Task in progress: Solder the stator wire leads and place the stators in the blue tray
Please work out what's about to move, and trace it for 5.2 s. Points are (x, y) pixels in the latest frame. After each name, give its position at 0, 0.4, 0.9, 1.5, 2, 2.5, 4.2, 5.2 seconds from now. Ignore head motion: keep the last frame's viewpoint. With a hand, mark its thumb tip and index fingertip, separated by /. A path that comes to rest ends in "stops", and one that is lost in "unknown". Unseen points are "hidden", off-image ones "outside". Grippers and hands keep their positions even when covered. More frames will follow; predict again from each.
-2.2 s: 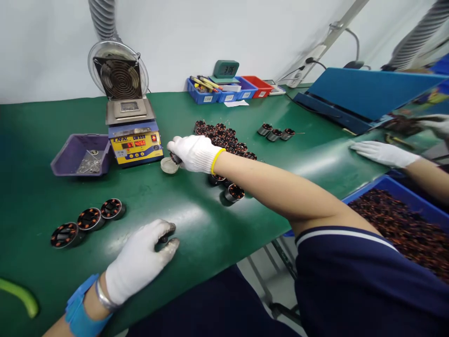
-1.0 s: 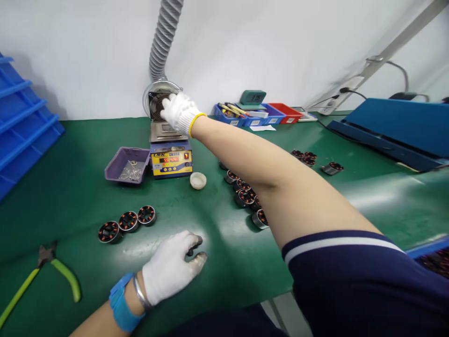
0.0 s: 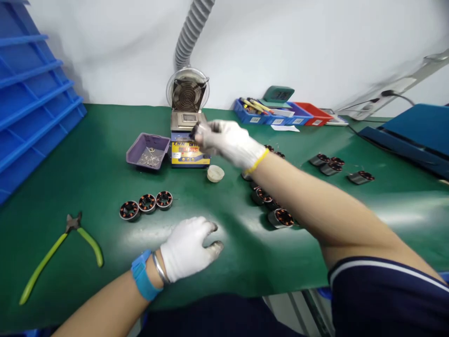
copper-wound stator: hidden (174, 201) (161, 203) stops
copper-wound stator: (281, 218) (281, 218) (281, 218) (281, 218) (281, 218) (281, 218) (228, 238) (223, 223)
small white flux cup: (215, 173) (215, 173) (214, 174) (200, 171) (197, 172) (195, 172) (201, 174) (201, 174)
left hand: (218, 244)/(215, 235) (218, 253)/(215, 222) (214, 218)/(205, 194) (196, 190)/(187, 173) (194, 181)/(185, 172) (197, 177)/(184, 166) unknown

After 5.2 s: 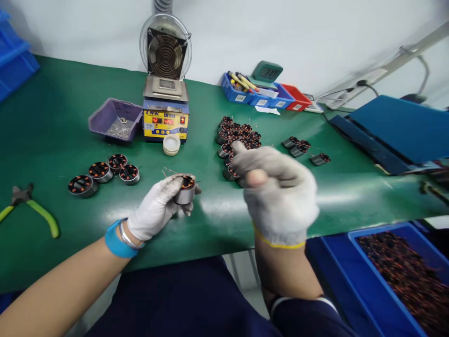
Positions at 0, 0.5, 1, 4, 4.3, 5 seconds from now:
copper-wound stator: (184, 189) (196, 189) (193, 188) hidden hidden (135, 176)
left hand: (186, 180)/(195, 182) (185, 180)/(181, 173) (187, 179)/(181, 184) (194, 199)/(193, 182) (195, 201)/(193, 182) (183, 192)/(180, 175)
right hand: (236, 175)/(241, 188) (190, 197)/(191, 172) (189, 197)/(190, 174) unknown

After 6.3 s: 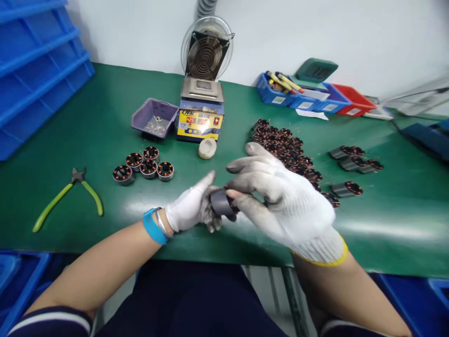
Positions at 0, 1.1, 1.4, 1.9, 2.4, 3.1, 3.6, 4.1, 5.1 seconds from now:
copper-wound stator: (223, 203) (218, 185) (227, 185) (226, 191) (230, 163) (218, 139) (222, 148) (220, 133) (215, 95)
left hand: (217, 168)/(227, 197) (225, 184)/(218, 165) (203, 172)/(202, 166) (216, 176)/(209, 184) (223, 190)/(218, 193) (227, 200)/(225, 196) (227, 203)/(226, 199) (226, 205)/(224, 200) (231, 214)/(226, 206)
right hand: (228, 193)/(226, 196) (219, 194)/(217, 171) (229, 194)/(228, 171) (231, 197)/(227, 176) (228, 175)/(231, 156) (213, 145)/(221, 140) (221, 149)/(224, 143) (218, 68)/(215, 56) (207, 100)/(209, 99)

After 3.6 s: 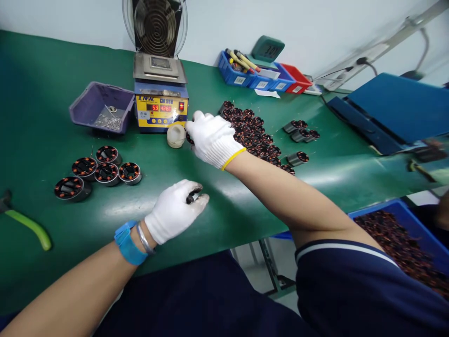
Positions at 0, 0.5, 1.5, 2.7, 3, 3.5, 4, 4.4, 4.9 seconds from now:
copper-wound stator: (191, 137) (186, 119) (172, 73) (125, 162) stops
copper-wound stator: hidden hidden hidden (235, 153) (185, 175) (193, 199) (187, 202) (167, 169) (197, 172)
left hand: (203, 195)/(203, 190) (203, 197)/(201, 191) (209, 205)/(203, 198) (184, 168)/(174, 158) (174, 161)/(189, 170) (154, 153)/(165, 169) (169, 152)/(181, 178) (189, 168)/(166, 146) (183, 176)/(183, 178)
right hand: (190, 138)/(192, 131) (171, 37)/(164, 21) (163, 80)/(166, 79) (229, 158)/(227, 144) (194, 185)/(194, 169) (198, 179)/(192, 180) (192, 182)/(190, 184) (220, 165)/(221, 158) (194, 181)/(189, 160)

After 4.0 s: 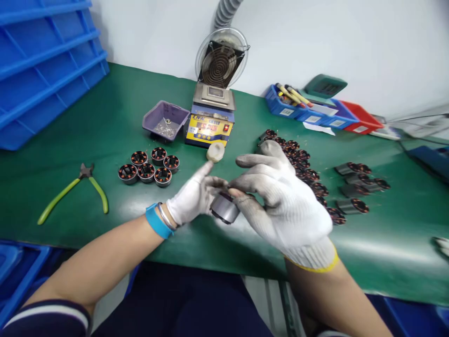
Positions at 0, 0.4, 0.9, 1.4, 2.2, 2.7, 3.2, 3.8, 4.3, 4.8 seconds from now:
copper-wound stator: (225, 207) (209, 176) (234, 186) (239, 183) (231, 189) (239, 179) (231, 155) (243, 155) (254, 124) (232, 62)
left hand: (218, 162)/(221, 186) (231, 180)/(212, 157) (221, 185)/(222, 187) (220, 177)/(218, 183) (206, 158)/(203, 166) (213, 162)/(210, 166) (226, 198)/(222, 181) (225, 200)/(222, 183) (223, 200)/(220, 181) (219, 197)/(216, 180)
right hand: (235, 191)/(233, 191) (264, 183)/(266, 177) (230, 193)/(230, 174) (235, 192)/(240, 171) (226, 197)/(234, 179) (231, 186)/(244, 170) (226, 164)/(232, 153) (240, 159)/(238, 146) (254, 124)/(245, 120) (219, 77)/(220, 76)

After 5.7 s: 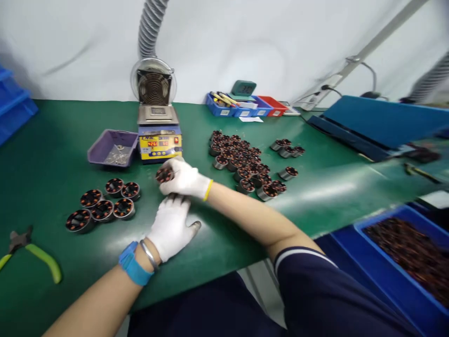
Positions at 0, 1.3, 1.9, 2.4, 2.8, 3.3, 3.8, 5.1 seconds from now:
copper-wound stator: (166, 175) (144, 195) stops
copper-wound stator: hidden (184, 203) (196, 214) (195, 208) (199, 205) (203, 203) (204, 203) (196, 152)
left hand: (196, 221)/(191, 199) (175, 188)/(182, 200) (179, 187)/(196, 209) (197, 203)/(195, 196) (191, 205)/(192, 195) (191, 208)/(188, 217) (180, 198)/(176, 205) (196, 212)/(194, 202)
right hand: (160, 183)/(163, 168) (199, 185)/(193, 178) (197, 200)/(200, 207) (221, 182)/(222, 192) (203, 213)/(193, 192) (208, 208)/(196, 194) (205, 211)/(198, 195) (196, 159)/(191, 144)

